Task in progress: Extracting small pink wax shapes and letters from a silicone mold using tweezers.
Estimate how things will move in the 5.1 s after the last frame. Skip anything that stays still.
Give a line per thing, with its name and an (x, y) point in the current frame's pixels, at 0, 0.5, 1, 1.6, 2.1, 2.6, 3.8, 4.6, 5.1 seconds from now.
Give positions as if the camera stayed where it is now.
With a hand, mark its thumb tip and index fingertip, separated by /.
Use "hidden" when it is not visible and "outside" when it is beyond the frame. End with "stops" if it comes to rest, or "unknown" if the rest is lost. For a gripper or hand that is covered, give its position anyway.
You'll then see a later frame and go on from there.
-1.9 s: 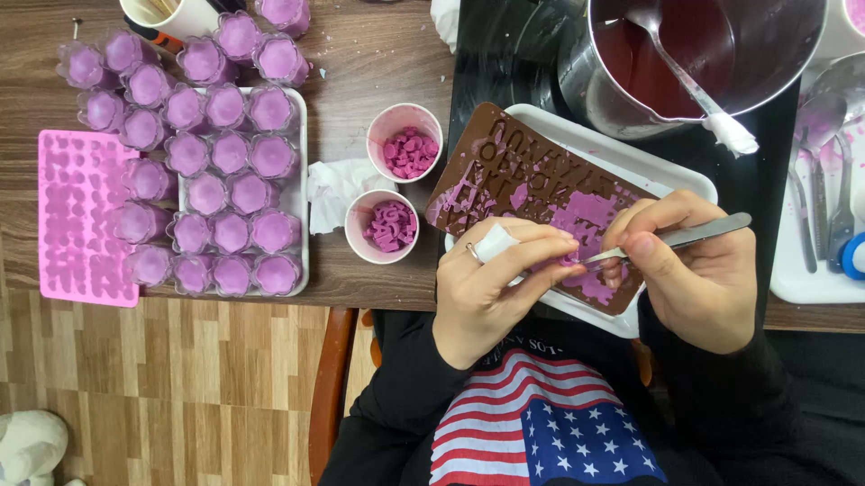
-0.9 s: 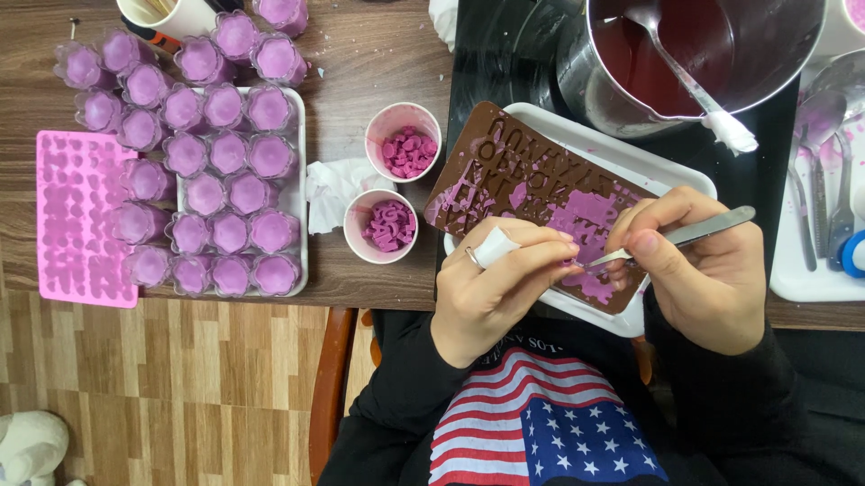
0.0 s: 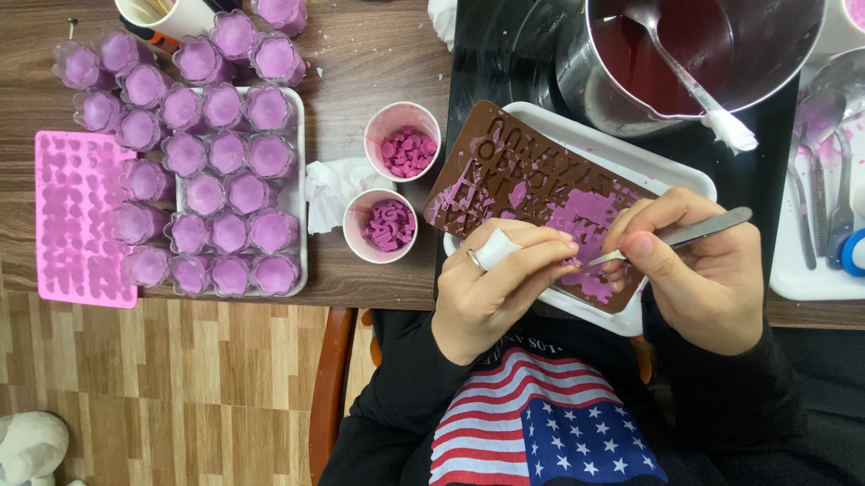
metal tweezers: (672, 238) (671, 236) (668, 240) (683, 240) (680, 245) (678, 245) (687, 240) (652, 253) (655, 247)
right hand: (637, 237)/(631, 247) (636, 234)/(631, 244) (628, 240)/(625, 245) (647, 233)/(639, 240) (638, 240)/(633, 244) (639, 243)/(634, 250) (662, 234)/(649, 250) (592, 251)/(582, 250) (595, 248)/(584, 254)

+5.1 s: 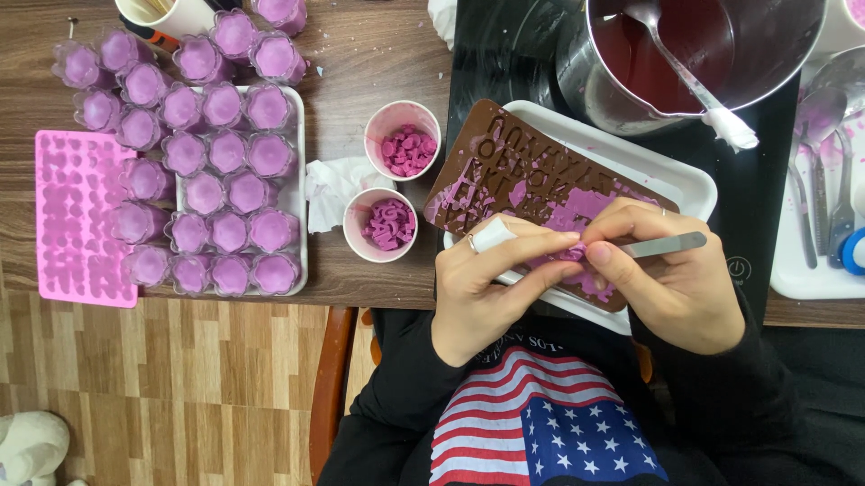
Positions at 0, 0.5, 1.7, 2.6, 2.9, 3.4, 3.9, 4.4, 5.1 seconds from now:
metal tweezers: (654, 247) (660, 242) (644, 258) (641, 256) (690, 240) (720, 230) (720, 233) (648, 232) (635, 226)
small pink wax letter: (574, 252) (577, 243) (567, 252) (570, 244) (619, 215) (608, 180) (598, 145) stops
left hand: (573, 271)/(566, 233) (567, 262)/(556, 229) (553, 252)/(555, 236) (567, 255)/(565, 228) (609, 226)/(610, 203) (589, 160)/(587, 147) (555, 177)/(556, 139) (510, 232)/(502, 190) (537, 232)/(544, 192)
right hand: (594, 248)/(583, 254) (601, 243)/(590, 244) (581, 259)/(582, 256) (582, 257)/(579, 244) (635, 239)/(623, 216) (670, 225)/(650, 208) (674, 230)/(654, 212) (616, 240)/(618, 215) (609, 235)/(614, 211)

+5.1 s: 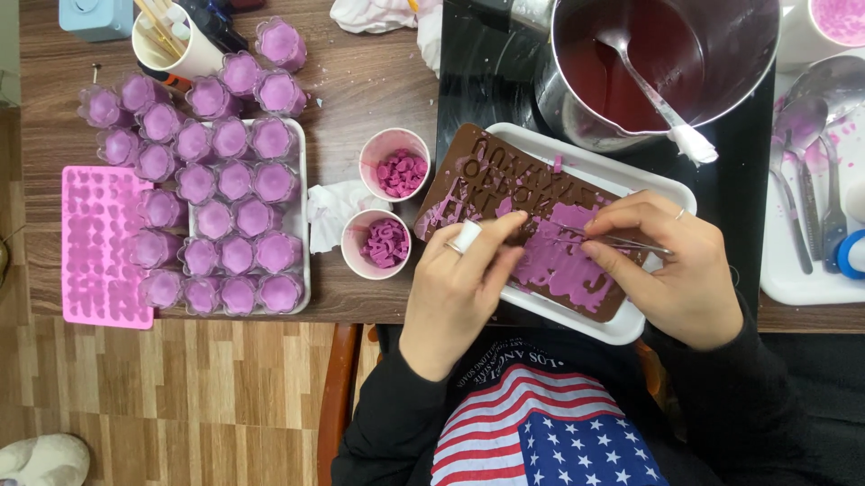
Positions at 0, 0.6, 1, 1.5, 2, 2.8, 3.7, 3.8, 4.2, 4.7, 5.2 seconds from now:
metal tweezers: (615, 242) (614, 244) (613, 244) (624, 246) (615, 272) (598, 267) (597, 276) (597, 276) (598, 271) (596, 274) (603, 273)
brown silicone alphabet mold: (532, 223) (532, 223) (535, 228) (546, 234) (556, 226) (565, 221) (566, 225) stops
left hand: (519, 250)/(521, 213) (453, 220)/(428, 186) (466, 235)/(431, 190) (490, 256)/(471, 218) (510, 265)/(486, 228) (517, 266)/(517, 228) (529, 267)/(527, 239) (537, 273)/(526, 242) (510, 258)/(484, 225) (512, 259)/(475, 222) (519, 262)/(485, 225)
right hand: (591, 251)/(593, 228) (590, 253)/(591, 230) (590, 254)/(592, 231) (590, 249)/(590, 227) (571, 262)/(550, 224) (542, 267)/(538, 228) (547, 256)/(549, 237) (547, 258)/(546, 237) (538, 265)/(541, 224) (537, 269)/(538, 223) (543, 265)/(542, 234)

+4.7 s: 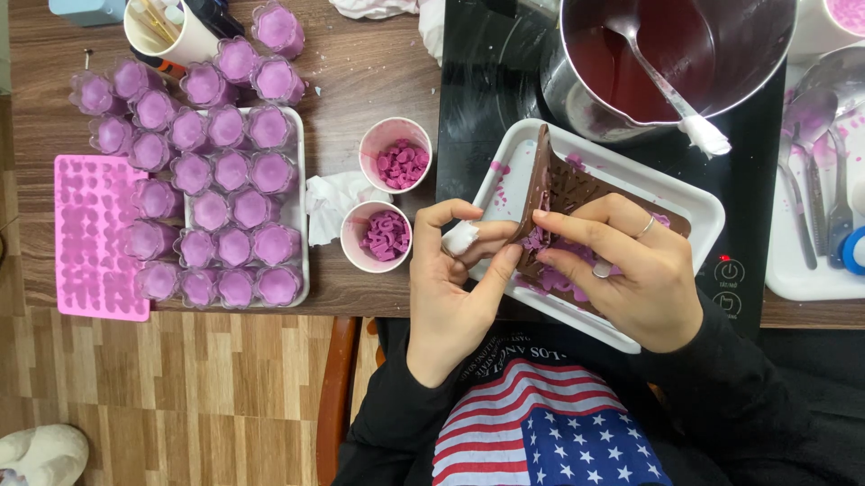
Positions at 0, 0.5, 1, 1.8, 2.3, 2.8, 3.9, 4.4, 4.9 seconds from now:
metal tweezers: (601, 267) (608, 266) (639, 258) (664, 236) (658, 245) (651, 220) (683, 218) (675, 209) (671, 206)
brown silicone alphabet mold: (570, 220) (571, 222) (572, 223) (556, 227) (562, 228) (559, 226) (553, 226) (549, 214) (547, 212)
white rectangular tray: (589, 236) (589, 236) (589, 236) (589, 236) (589, 236) (578, 241) (573, 241) (565, 240) (556, 240)
left hand: (515, 252)/(477, 214) (522, 254)/(487, 217) (507, 249)/(481, 219) (467, 229)/(451, 207) (496, 226)/(476, 181) (501, 223)/(477, 183) (526, 229)/(491, 185) (571, 253)/(562, 219) (569, 252)/(566, 216)
right hand: (541, 262)/(542, 214) (547, 258)/(546, 226) (567, 242)/(572, 220) (618, 223)/(628, 211) (615, 233)/(627, 182) (601, 232)/(620, 196) (623, 233)/(625, 212) (611, 231)/(610, 213) (607, 231)/(600, 201)

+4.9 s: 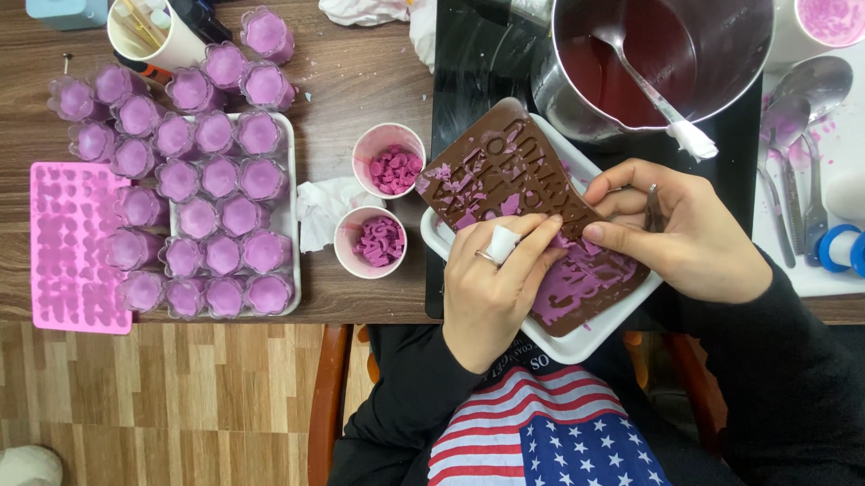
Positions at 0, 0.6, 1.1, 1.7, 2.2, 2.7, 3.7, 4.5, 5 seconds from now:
metal tweezers: (653, 208) (654, 212) (649, 213) (646, 211) (645, 212) (643, 208) (663, 247) (634, 249) (622, 247)
small pink wax letter: hidden hidden (559, 235) (556, 233) (552, 234) (549, 239) (554, 251) (566, 257) (552, 265)
left hand: (558, 252)/(554, 216) (566, 255)/(548, 224) (565, 250)/(547, 224) (560, 245)/(544, 222) (557, 246)/(541, 223) (555, 248)/(541, 231) (555, 267)/(541, 241) (570, 285)/(561, 236) (553, 287)/(552, 250)
right hand: (594, 232)/(586, 203) (595, 232)/(588, 199) (595, 230)/(587, 196) (594, 226)/(590, 191) (593, 227)/(591, 193) (594, 225)/(591, 186) (607, 238)/(597, 215) (583, 258)/(581, 249) (572, 262)/(563, 257)

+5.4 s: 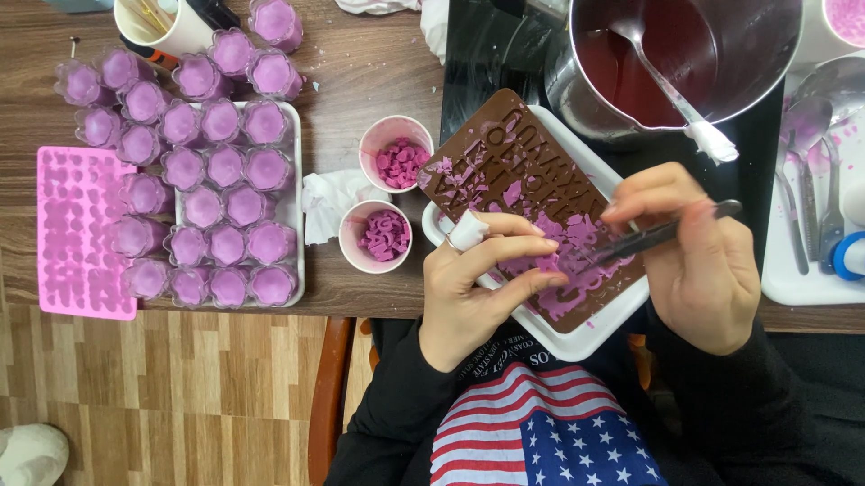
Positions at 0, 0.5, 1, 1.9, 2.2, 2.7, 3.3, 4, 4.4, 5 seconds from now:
metal tweezers: (655, 236) (655, 230) (649, 230) (655, 236) (657, 237) (656, 237) (657, 233) (654, 233) (676, 228) (668, 233)
left hand: (559, 280)/(548, 243) (560, 275)/(540, 240) (566, 275)/(545, 242) (567, 282)/(550, 244) (568, 283)/(551, 245) (569, 278)/(550, 249) (571, 286)/(548, 248) (569, 278)/(549, 243) (548, 260)/(535, 226) (555, 269)/(542, 238)
right hand: (707, 203)/(623, 225) (653, 233)/(634, 224) (630, 233)/(627, 227) (636, 236)/(636, 228) (639, 239)/(636, 231) (640, 238)/(635, 226) (645, 231)/(637, 223) (640, 229)/(634, 221) (655, 225)/(654, 217) (645, 230)/(647, 222)

